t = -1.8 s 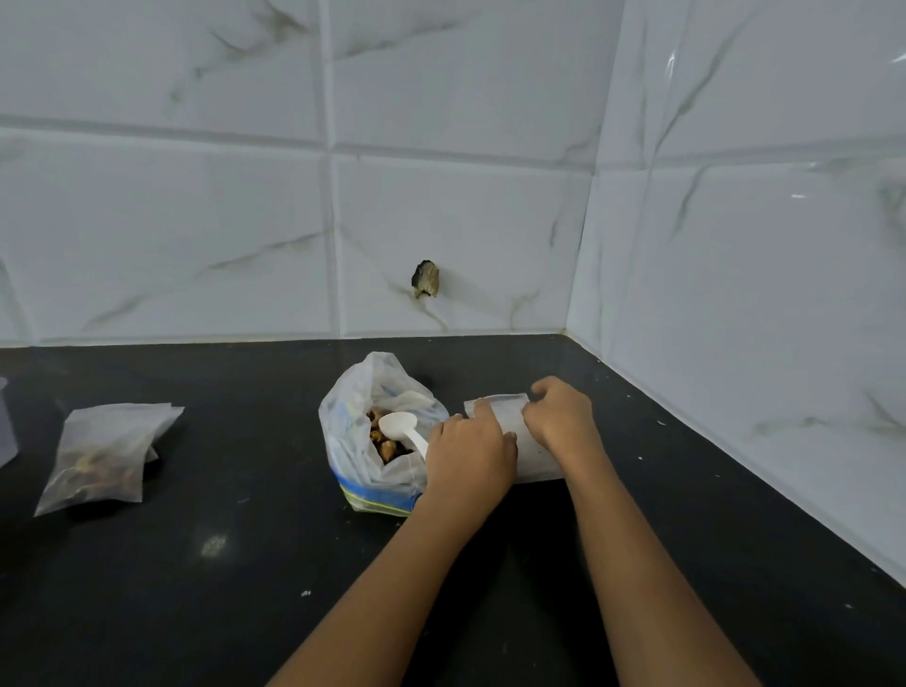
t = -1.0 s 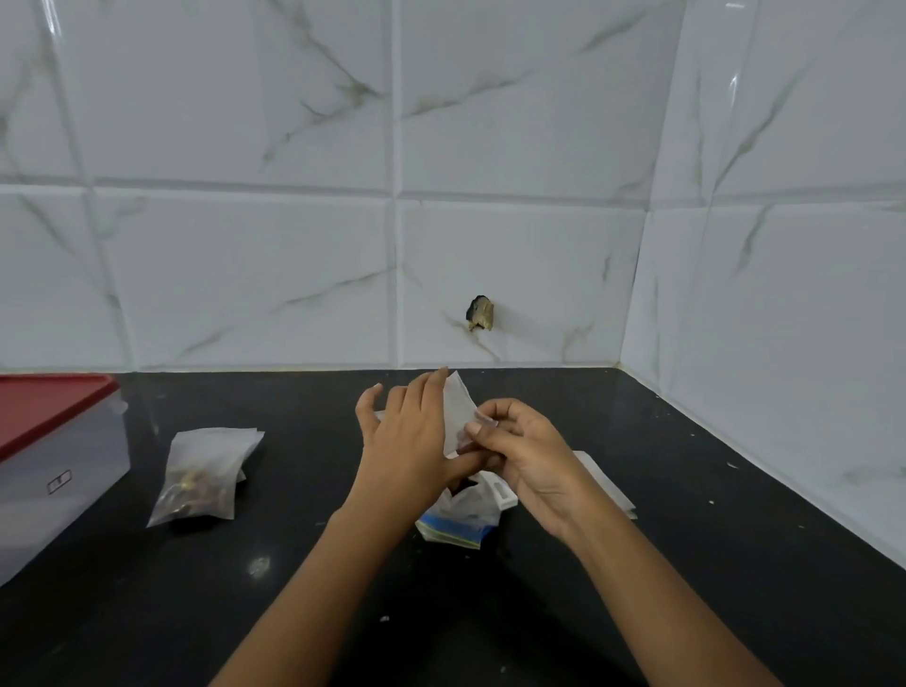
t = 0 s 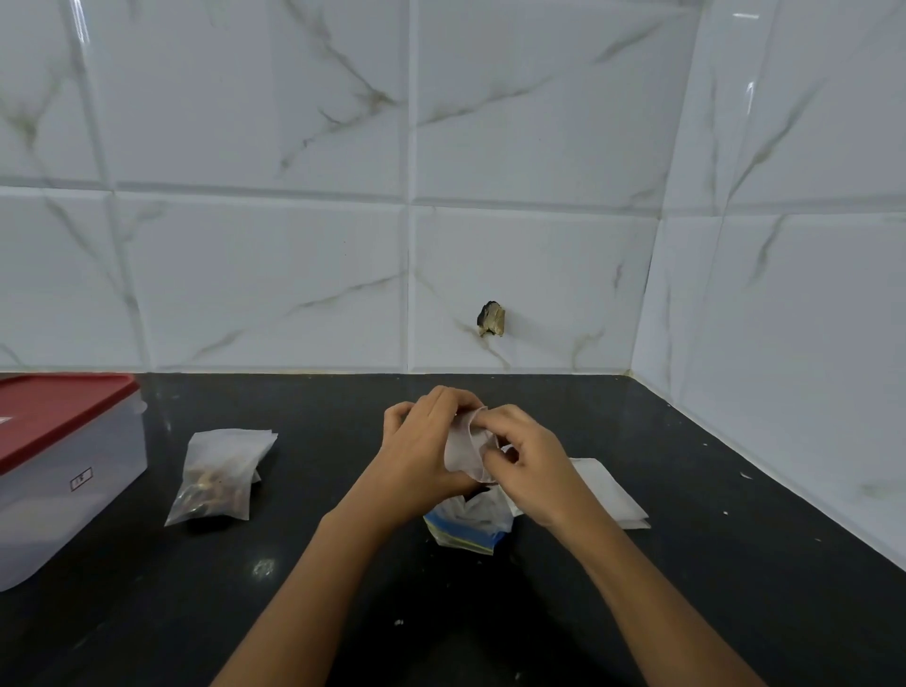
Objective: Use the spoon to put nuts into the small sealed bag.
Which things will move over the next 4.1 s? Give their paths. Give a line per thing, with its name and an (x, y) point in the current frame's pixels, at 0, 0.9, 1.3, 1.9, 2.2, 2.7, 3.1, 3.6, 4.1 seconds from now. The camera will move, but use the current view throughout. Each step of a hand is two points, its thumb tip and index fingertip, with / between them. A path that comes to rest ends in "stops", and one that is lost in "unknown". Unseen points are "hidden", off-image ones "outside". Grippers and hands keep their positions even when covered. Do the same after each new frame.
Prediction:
white plastic measuring spoon: (505, 476) (486, 456) (467, 469) (480, 456) (478, 461) (466, 467) (488, 449) (441, 417) (411, 407)
large plastic bag of nuts with blue stripe: (470, 516) (470, 516) (451, 480) (461, 468) (461, 467) (457, 474) (454, 487) stops
small clear zip bag: (469, 445) (405, 456) (380, 530) (409, 513) (409, 512) (400, 510) (409, 426) (424, 443) (416, 436)
left hand: (507, 476)/(487, 410) (434, 472)/(403, 433) (433, 467)/(401, 444) (437, 468)/(421, 423) (446, 456)/(424, 414) (462, 461)/(423, 426) (465, 444)/(400, 370) (473, 455)/(440, 397) (464, 444)/(435, 386)
right hand: (482, 442)/(455, 414) (501, 461)/(492, 444) (489, 474)/(483, 477) (511, 459)/(483, 453) (502, 467)/(478, 464) (485, 469)/(468, 472) (512, 454)/(498, 455) (481, 423)/(460, 412) (474, 431)/(442, 411)

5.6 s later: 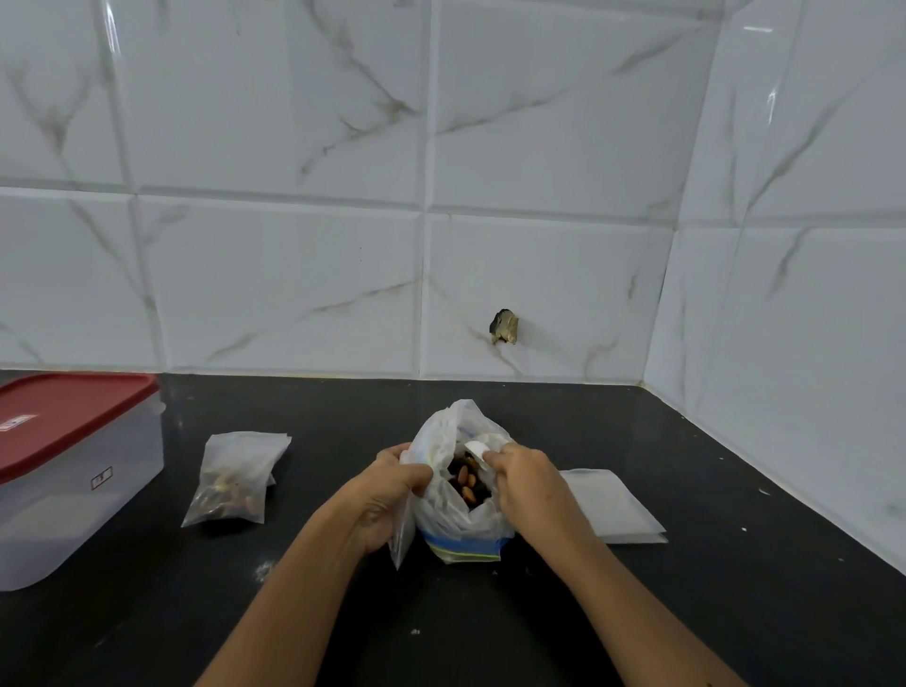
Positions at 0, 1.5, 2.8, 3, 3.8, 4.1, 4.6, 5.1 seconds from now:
white plastic measuring spoon: (478, 449) (485, 459) (501, 440) (490, 420) (439, 437) (472, 404) (494, 472) (485, 477)
large plastic bag of nuts with blue stripe: (464, 482) (471, 479) (485, 493) (485, 493) (485, 493) (485, 493) (465, 484) (473, 484)
small clear zip bag: (403, 524) (431, 520) (448, 438) (450, 449) (434, 456) (432, 446) (410, 473) (426, 538)
left hand: (422, 493)/(426, 454) (453, 485)/(443, 439) (512, 464)/(439, 379) (498, 479)/(450, 411) (476, 462)/(452, 401) (470, 451)/(445, 403) (436, 490)/(400, 442) (449, 482)/(418, 449)
right hand: (493, 470)/(481, 441) (500, 451)/(482, 439) (531, 451)/(509, 446) (524, 436)/(501, 428) (486, 458)/(464, 438) (503, 428)/(485, 399) (524, 492)/(508, 462) (516, 474)/(482, 470)

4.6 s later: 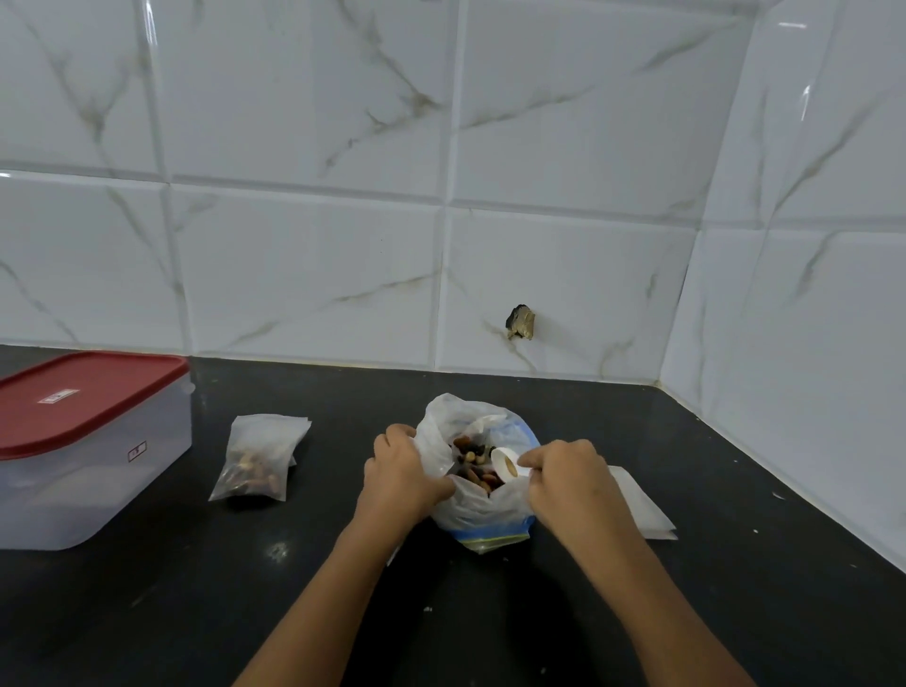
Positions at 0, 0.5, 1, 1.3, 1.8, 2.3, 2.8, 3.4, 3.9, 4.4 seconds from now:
white plastic measuring spoon: (507, 463) (498, 468) (497, 465) (499, 463) (495, 464) (495, 464) (513, 446) (463, 429) (451, 438) (480, 420)
large plastic bag of nuts with blue stripe: (478, 473) (487, 474) (491, 471) (495, 469) (498, 469) (499, 468) (484, 482) stops
small clear zip bag: (425, 460) (438, 524) (452, 482) (454, 474) (453, 471) (445, 465) (427, 432) (452, 452) (442, 460) (446, 450)
left hand: (450, 478)/(415, 430) (462, 471)/(433, 438) (475, 469)/(442, 426) (482, 467)/(444, 423) (483, 469)/(444, 421) (482, 474)/(441, 422) (476, 443)/(419, 386) (500, 465)/(467, 405) (481, 453)/(456, 411) (489, 452)/(456, 404)
right hand: (535, 484)/(520, 454) (529, 466)/(495, 461) (525, 472)/(497, 468) (525, 467)/(500, 464) (523, 463)/(499, 460) (519, 467)/(499, 467) (543, 453)/(524, 447) (496, 441)/(471, 426) (501, 443)/(471, 437) (511, 438)/(493, 419)

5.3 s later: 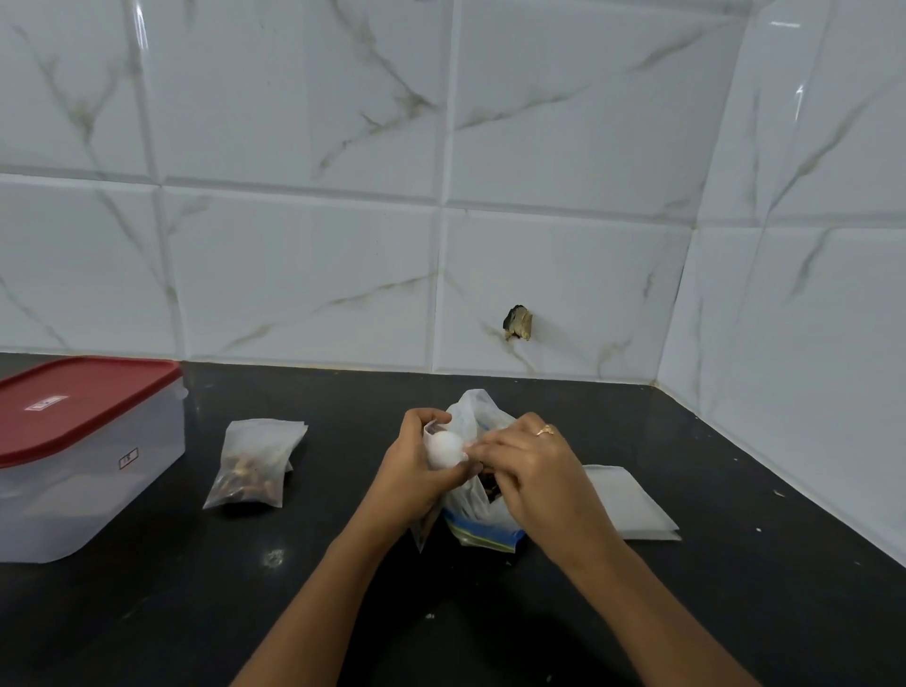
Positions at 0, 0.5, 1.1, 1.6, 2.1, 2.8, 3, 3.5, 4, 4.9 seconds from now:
white plastic measuring spoon: (447, 449) (466, 426) (454, 430) (459, 431) (456, 436) (485, 457) (501, 459) (515, 460) (530, 460) (530, 460)
large plastic bag of nuts with blue stripe: (484, 486) (484, 486) (484, 486) (484, 486) (484, 486) (484, 486) (469, 468) (475, 473) (514, 464) (514, 464)
small clear zip bag: (439, 469) (442, 456) (448, 459) (452, 461) (452, 462) (435, 454) (418, 458) (407, 467) (393, 482) (392, 480)
left hand: (480, 459)/(450, 416) (479, 453)/(449, 412) (488, 455)/(456, 413) (489, 455)/(459, 410) (488, 458)/(457, 409) (469, 459)/(423, 393) (452, 463)/(405, 393) (438, 480)/(386, 404) (378, 428)/(380, 425) (378, 429)/(384, 436)
right hand: (488, 451)/(467, 451) (503, 440)/(483, 420) (495, 448)/(467, 437) (499, 537)/(471, 451) (489, 453)/(467, 418) (501, 451)/(501, 442) (504, 465)/(518, 439) (490, 403)/(490, 397) (408, 440)/(406, 442) (401, 438)/(402, 410)

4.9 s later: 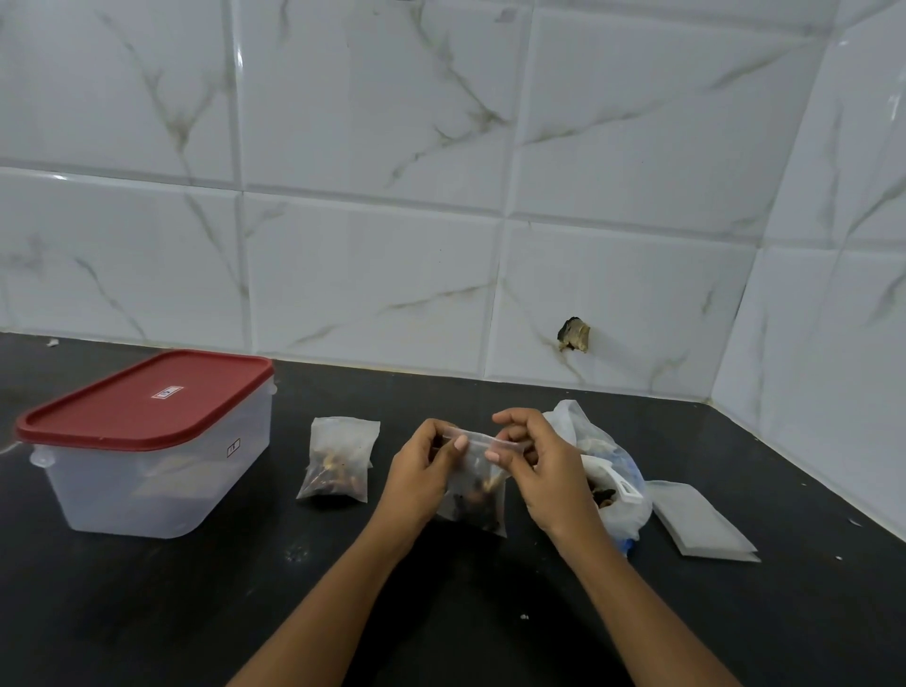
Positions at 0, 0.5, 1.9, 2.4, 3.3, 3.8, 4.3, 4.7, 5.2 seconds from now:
small clear zip bag: (476, 483) (473, 487) (341, 474) (356, 475) (342, 479) stops
small clear zip bag: (699, 518) (699, 518) (699, 518) (699, 518) (699, 518) (698, 496) (717, 449) (567, 406) (538, 439)
left hand: (463, 433)/(470, 440) (459, 437)/(463, 447) (297, 432)/(307, 437) (319, 433)/(290, 399) (675, 473)/(668, 408) (700, 516)/(669, 478) (709, 449)/(683, 427) (575, 426)/(532, 365) (570, 474)/(534, 393)
right hand: (487, 444)/(491, 417) (484, 443)/(497, 412) (376, 472)/(351, 446) (390, 463)/(377, 432) (687, 462)/(667, 446) (707, 497)/(704, 482) (731, 451)/(739, 413) (569, 418)/(585, 393) (543, 434)/(537, 426)

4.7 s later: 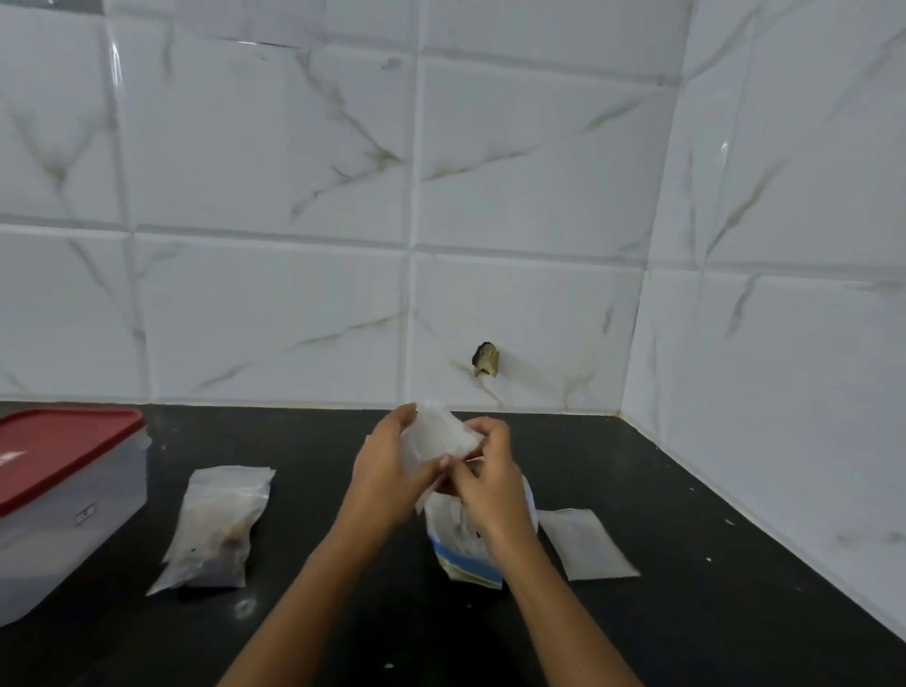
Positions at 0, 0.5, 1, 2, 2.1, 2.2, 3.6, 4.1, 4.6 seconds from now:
white plastic measuring spoon: (491, 497) (491, 497) (491, 497) (491, 497) (485, 495) (486, 494) (480, 499) (483, 500) (476, 510)
large plastic bag of nuts with blue stripe: (464, 538) (464, 538) (464, 538) (464, 538) (464, 538) (471, 514) (460, 511) stops
small clear zip bag: (437, 439) (405, 477) (422, 493) (420, 487) (417, 489) (425, 498) stops
left hand: (452, 458)/(413, 398) (439, 509)/(417, 426) (448, 520)/(438, 442) (448, 494)/(427, 454) (456, 489)/(424, 457) (469, 498)/(427, 466) (449, 518)/(426, 483) (453, 508)/(424, 470) (457, 503)/(424, 469)
right hand: (447, 450)/(460, 423) (418, 469)/(415, 461) (429, 469)/(425, 482) (490, 440)/(482, 463) (491, 485)/(500, 491) (490, 505)/(502, 493) (502, 506)/(489, 510) (504, 504)/(486, 506) (488, 508)/(476, 514)

